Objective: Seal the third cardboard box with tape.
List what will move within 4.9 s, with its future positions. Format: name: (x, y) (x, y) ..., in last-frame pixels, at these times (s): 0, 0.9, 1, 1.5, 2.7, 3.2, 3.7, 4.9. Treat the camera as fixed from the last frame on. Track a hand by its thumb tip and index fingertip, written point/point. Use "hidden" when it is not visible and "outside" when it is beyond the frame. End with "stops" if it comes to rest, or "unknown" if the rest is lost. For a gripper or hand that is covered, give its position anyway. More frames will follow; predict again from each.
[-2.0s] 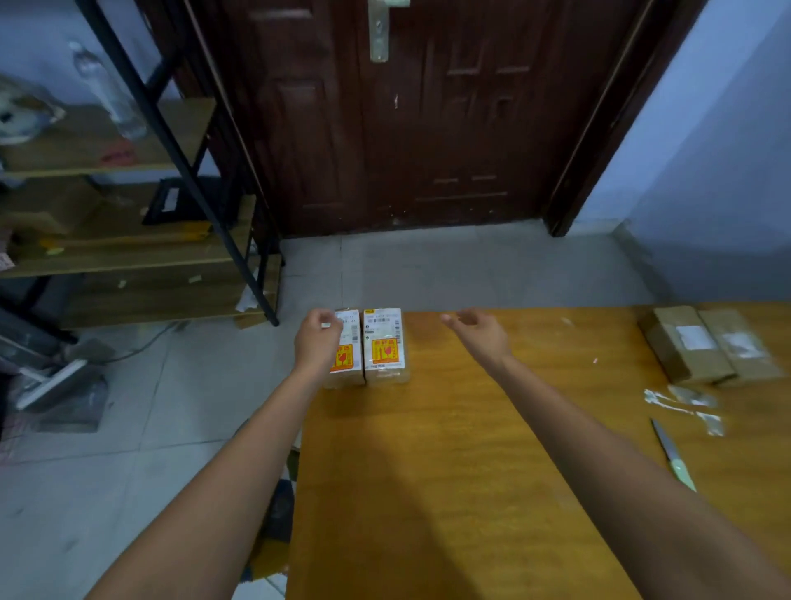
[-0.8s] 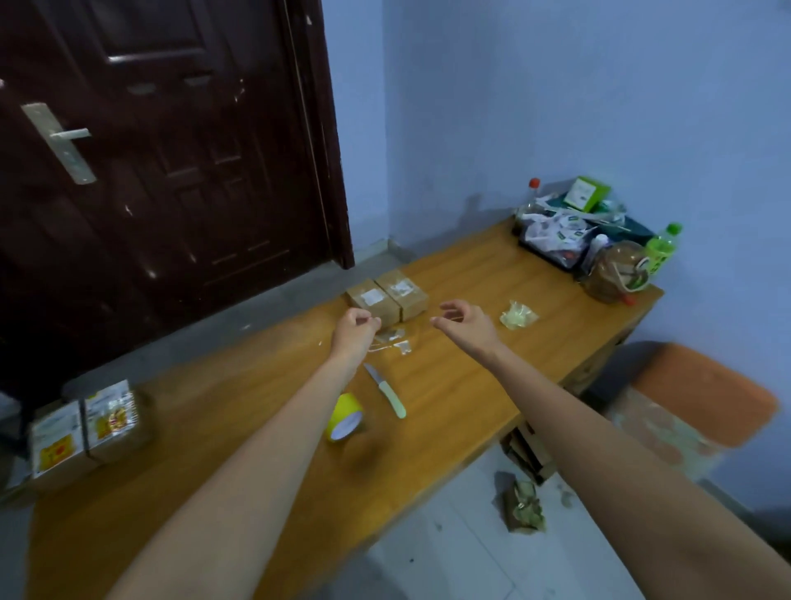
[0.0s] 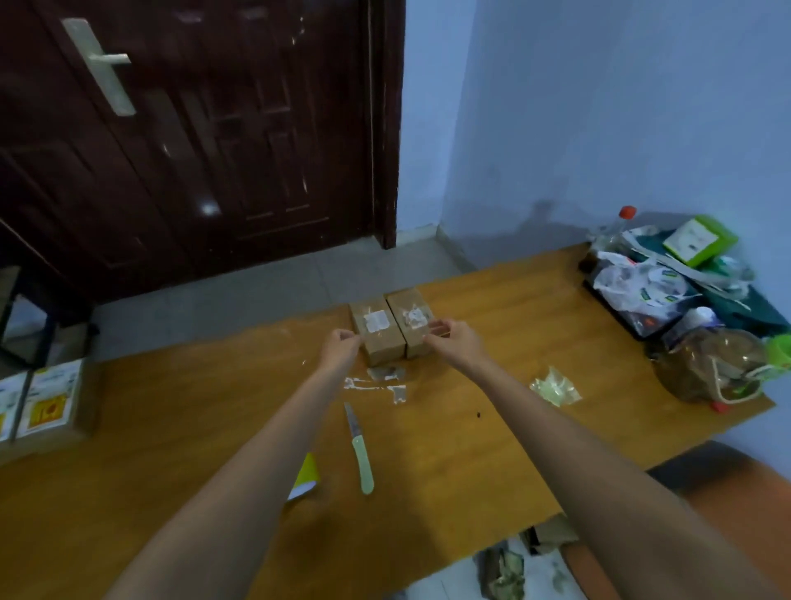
small cardboard box with white label: (377, 329) (378, 323) (378, 324) (365, 351) (404, 425) stops
yellow roll of packing tape: (303, 479) (303, 479) (303, 479) (303, 479) (295, 474) (279, 489) (276, 496) (479, 440)
left hand: (358, 337)/(355, 340) (375, 334)/(368, 338) (372, 333)/(362, 334) (347, 378)/(343, 375) (283, 498)/(271, 461) (287, 513)/(280, 483) (262, 508)/(274, 484) (405, 461)/(402, 455)
right hand: (423, 336)/(427, 327) (395, 338)/(394, 316) (393, 335)/(392, 318) (378, 369)/(388, 340) (395, 439)/(403, 408) (300, 491)/(289, 466) (302, 502)/(288, 473) (492, 456)/(479, 426)

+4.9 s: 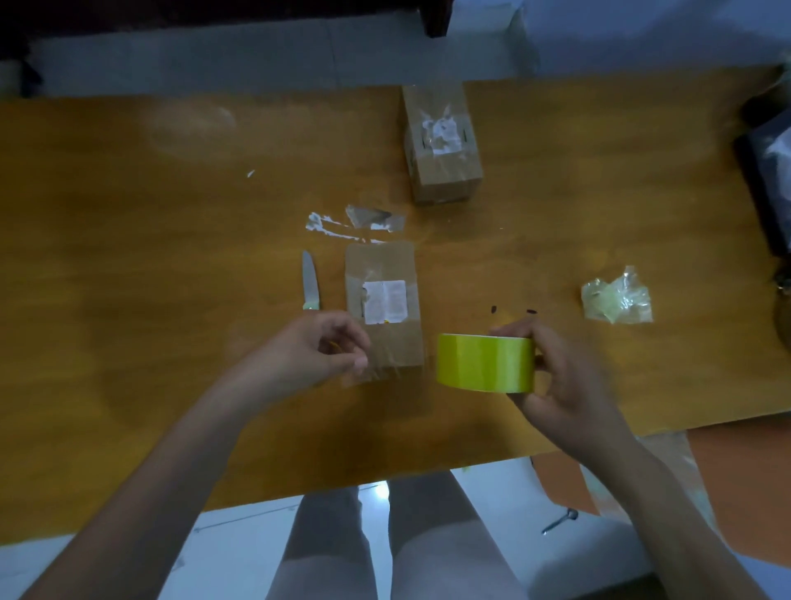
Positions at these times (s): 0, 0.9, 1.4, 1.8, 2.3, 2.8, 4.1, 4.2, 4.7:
small cardboard box with white label: (384, 304) (384, 304) (384, 304) (384, 304) (383, 298) (346, 277) (159, 316) (156, 316) (95, 333)
yellow roll of packing tape: (486, 362) (475, 296) (489, 297) (478, 296) (468, 296) (440, 275) (296, 297) (293, 298) (248, 311)
left hand: (364, 364)/(362, 354) (352, 307)/(336, 290) (344, 307)/(326, 288) (338, 306)/(322, 293) (419, 315)/(348, 281) (392, 309)/(310, 267) (215, 358)/(117, 316) (205, 359)/(106, 321) (151, 353)/(31, 321)
right hand: (497, 387)/(494, 345) (488, 315)/(496, 293) (510, 312)/(513, 289) (497, 308)/(501, 286) (491, 308)/(489, 280) (468, 288)/(464, 248) (354, 316)/(338, 289) (346, 319)/(330, 289) (318, 322)/(296, 287)

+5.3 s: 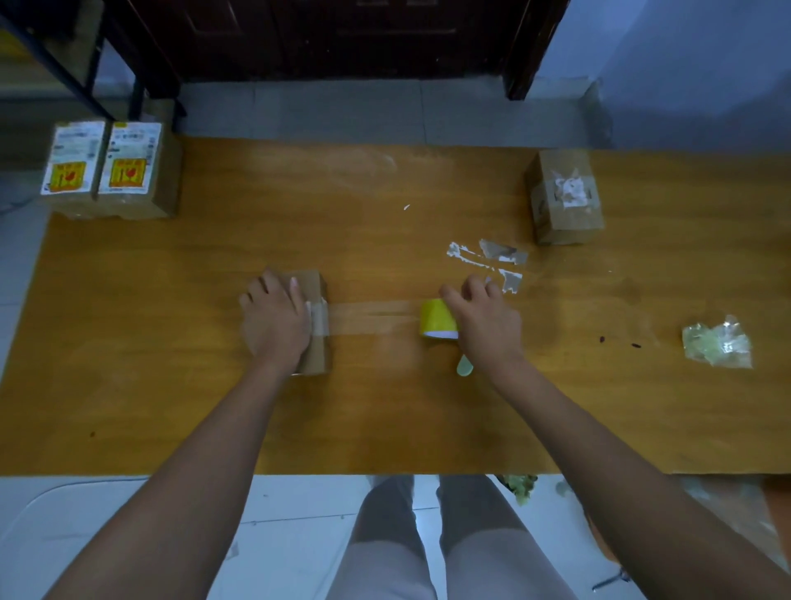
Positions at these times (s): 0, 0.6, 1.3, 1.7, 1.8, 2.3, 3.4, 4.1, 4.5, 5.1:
small cardboard box with white label: (299, 322) (301, 322) (298, 324) (297, 325) (286, 330) (285, 329) (286, 329) (268, 327) (264, 324) (343, 321)
yellow roll of packing tape: (444, 318) (382, 318) stops
knife with pale green handle: (466, 362) (482, 326) (344, 352) (332, 357) (334, 355) (326, 360) (330, 361) (328, 379) (489, 301) (488, 319)
left hand: (292, 284)/(265, 281) (292, 280)/(267, 272) (292, 284)/(268, 279) (289, 287)/(266, 280) (281, 289)/(259, 284) (277, 291)/(256, 286) (277, 291)/(256, 284) (243, 288)/(229, 286) (216, 286)/(220, 289) (295, 260)/(299, 256)
right hand: (472, 326)/(451, 298) (464, 347)/(492, 342) (344, 367)/(352, 375) (329, 373)/(340, 377) (328, 372)/(340, 373) (321, 377)/(333, 381) (325, 378)/(337, 383) (321, 396)/(336, 401) (481, 323)/(492, 309) (345, 308)/(357, 324)

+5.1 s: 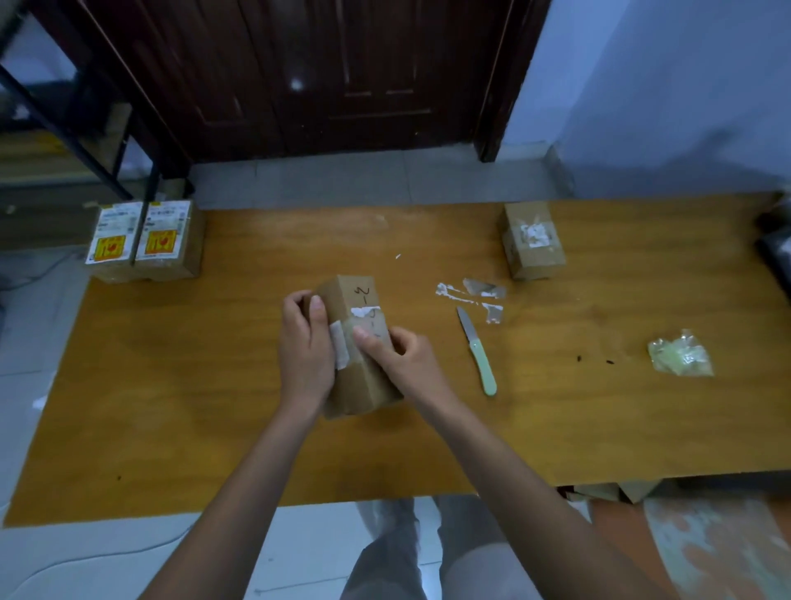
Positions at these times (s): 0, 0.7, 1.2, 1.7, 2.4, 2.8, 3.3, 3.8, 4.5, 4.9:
small cardboard box with white label: (353, 345) (404, 313) (471, 286) (472, 289) (297, 297) (353, 287) stops
yellow roll of packing tape: (384, 348) (384, 348) (384, 348) (384, 348) (384, 348) (376, 348) (370, 369) (363, 369) (442, 294) (408, 252)
left hand: (312, 299)/(314, 297) (363, 260)/(361, 261) (456, 266)/(434, 264) (438, 264)/(435, 265) (271, 280)/(267, 292) (330, 274)/(331, 296) (347, 373)/(366, 341) (339, 368)/(348, 366) (353, 339)/(354, 336) (328, 283)/(319, 278)
right hand: (355, 332)/(364, 348) (433, 287)/(417, 338) (471, 265)/(461, 281) (491, 263)/(468, 284) (390, 335)/(403, 317) (361, 343)/(386, 350) (355, 384)/(372, 382) (351, 381)/(375, 378) (441, 280)/(471, 298) (400, 246)/(426, 260)

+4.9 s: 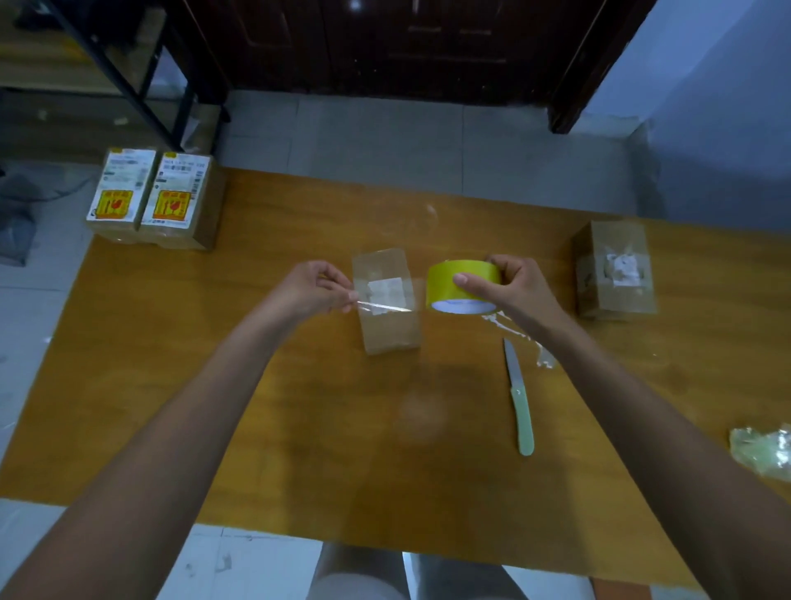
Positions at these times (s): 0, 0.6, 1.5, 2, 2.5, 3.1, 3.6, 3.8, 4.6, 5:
small cardboard box with white label: (386, 301) (386, 301) (396, 291) (397, 297) (396, 278) (477, 266) (774, 289) (718, 245) (417, 240) (357, 270)
yellow roll of packing tape: (463, 287) (450, 274) (458, 285) (456, 290) (471, 276) (603, 286) (659, 263) (636, 274) (515, 248) (546, 235)
left hand: (357, 299)/(347, 289) (355, 302)/(341, 286) (429, 310)/(398, 274) (437, 327)/(360, 284) (428, 310)/(352, 265) (504, 327)/(462, 254) outside/(710, 264) outside/(682, 205) (435, 273)/(425, 260) (362, 305)/(384, 283)
right hand: (455, 278)/(484, 297) (436, 268)/(455, 276) (446, 274)/(472, 288) (439, 305)/(468, 286) (514, 290)/(511, 263) (634, 283)/(634, 253) (689, 288)/(712, 221) (643, 275)/(672, 225) (547, 255)/(550, 179) (591, 261)/(625, 190)

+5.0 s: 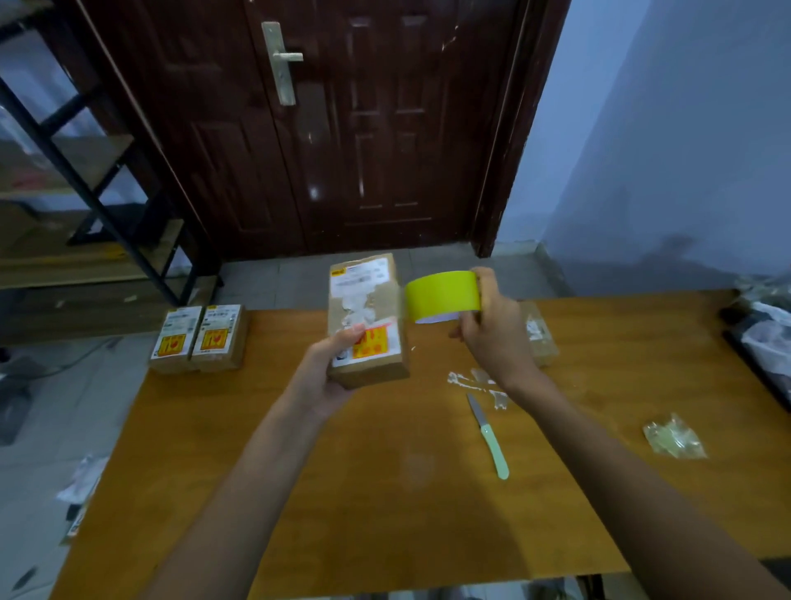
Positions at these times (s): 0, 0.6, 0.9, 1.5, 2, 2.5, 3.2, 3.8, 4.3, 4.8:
small cardboard box with white label: (367, 320) (362, 303) (394, 304) (396, 319) (394, 308) (381, 297) (359, 301) (372, 284) (398, 273) (426, 278)
yellow roll of packing tape: (444, 297) (435, 319) (448, 315) (425, 326) (444, 294) (476, 301) (492, 252) (493, 303) (462, 298) (467, 298)
left hand: (373, 329)/(379, 327) (347, 330)/(373, 312) (382, 324)/(412, 311) (403, 336)/(392, 333) (404, 327)/(394, 325) (376, 313)/(385, 313) (365, 322)/(349, 317) (361, 306)/(377, 301) (386, 305)/(418, 293) (394, 300)/(402, 304)
right hand: (470, 307)/(470, 275) (468, 331)/(463, 293) (452, 340)/(452, 304) (458, 351)/(454, 331) (470, 301)/(479, 285) (514, 306)/(510, 274) (543, 245)/(532, 216) (531, 307)/(527, 273) (493, 308)/(493, 269) (501, 299)/(498, 268)

